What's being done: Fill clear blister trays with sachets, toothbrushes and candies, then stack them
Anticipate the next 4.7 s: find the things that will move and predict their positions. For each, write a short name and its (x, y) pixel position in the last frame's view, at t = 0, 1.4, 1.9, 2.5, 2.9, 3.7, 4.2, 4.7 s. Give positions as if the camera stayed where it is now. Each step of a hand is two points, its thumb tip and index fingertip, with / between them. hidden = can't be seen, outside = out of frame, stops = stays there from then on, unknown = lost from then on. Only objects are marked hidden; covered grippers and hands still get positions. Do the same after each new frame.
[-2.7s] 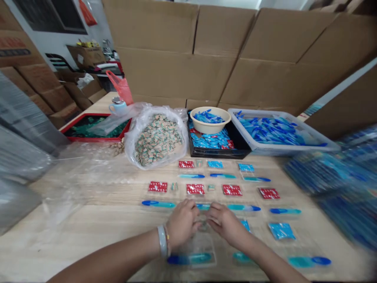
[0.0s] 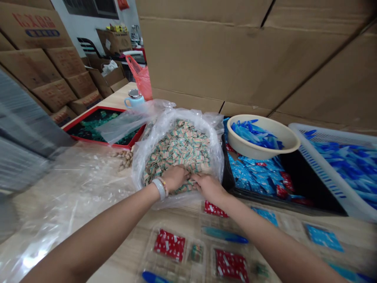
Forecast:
left hand: (188, 176)/(187, 179) (193, 183)/(197, 182) (190, 180)/(191, 181) (184, 179)/(190, 171) (185, 179)/(184, 178) (185, 179)/(184, 177) (184, 175)/(183, 176) (184, 180)/(182, 183)
right hand: (196, 185)/(191, 181) (197, 184)/(198, 183) (197, 183)/(196, 180) (194, 172)/(192, 175) (196, 167)/(193, 168) (191, 169)/(188, 171) (194, 174)/(191, 175) (191, 188)/(190, 189)

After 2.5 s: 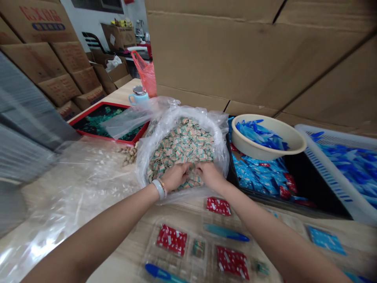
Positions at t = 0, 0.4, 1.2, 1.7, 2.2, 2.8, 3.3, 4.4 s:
left hand: (188, 176)/(194, 168) (188, 177)/(187, 176) (189, 176)/(187, 174) (188, 172)/(186, 174) (187, 177)/(185, 180) (192, 167)/(188, 170) (193, 169)/(192, 172) (187, 161)/(185, 164)
right hand: (197, 170)/(195, 172) (200, 165)/(196, 166) (194, 167)/(192, 168) (197, 172)/(194, 172) (194, 186)/(193, 187) (196, 181)/(190, 179) (197, 182)/(194, 180) (193, 174)/(190, 172)

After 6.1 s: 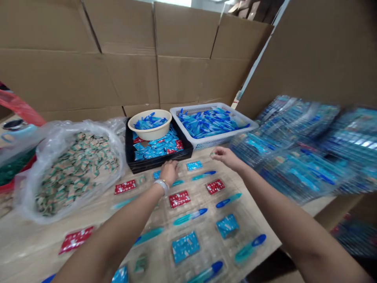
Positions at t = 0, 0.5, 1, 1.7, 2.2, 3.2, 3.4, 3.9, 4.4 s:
small green and tan candy: (212, 155) (207, 159) (207, 160) (210, 160) (206, 160) (197, 162) stops
left hand: (179, 167)/(180, 163) (179, 168)/(181, 166) (180, 168)/(182, 167) (179, 171)/(181, 170) (182, 177)/(183, 169) (92, 170)/(96, 170) (100, 164)/(101, 165) (100, 172)/(103, 170) (99, 178)/(103, 176)
right hand: (211, 156)/(213, 156) (209, 161)/(205, 160) (212, 162)/(208, 163) (208, 157)/(206, 158) (207, 159)/(203, 159) (107, 167)/(104, 167) (111, 161)/(111, 161) (111, 168)/(109, 168) (109, 172)/(106, 171)

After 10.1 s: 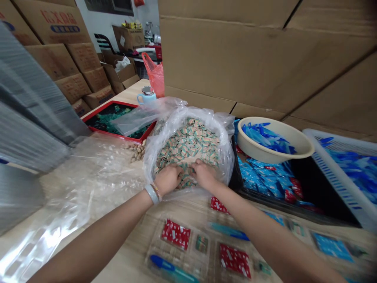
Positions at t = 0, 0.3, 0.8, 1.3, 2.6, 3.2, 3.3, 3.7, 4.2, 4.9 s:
left hand: (180, 177)/(183, 176) (179, 174)/(183, 173) (182, 177)/(185, 176) (184, 176)/(187, 174) (182, 180)/(185, 179) (176, 177)/(180, 175) (178, 179)/(181, 178) (181, 181)/(185, 181) (186, 181)/(190, 180) (189, 179)/(194, 179)
right hand: (192, 172)/(191, 171) (199, 165)/(199, 164) (197, 175)/(195, 173) (198, 169)/(193, 167) (197, 177)/(191, 176) (190, 172)/(183, 170) (188, 171)/(183, 169) (200, 171)/(195, 170) (200, 175)/(196, 173) (200, 172)/(196, 170)

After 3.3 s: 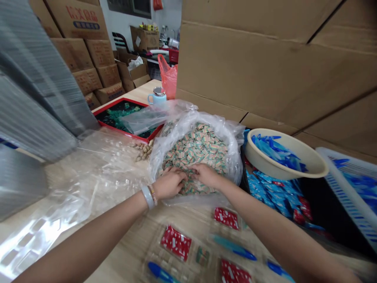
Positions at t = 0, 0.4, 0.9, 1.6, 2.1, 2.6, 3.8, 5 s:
left hand: (183, 184)/(186, 183) (186, 186)/(190, 186) (191, 186)/(195, 186) (194, 185)/(199, 185) (197, 189)/(200, 190) (194, 183)/(197, 181) outside outside
right hand: (193, 176)/(188, 173) (205, 178)/(200, 176) (206, 182)/(202, 180) stops

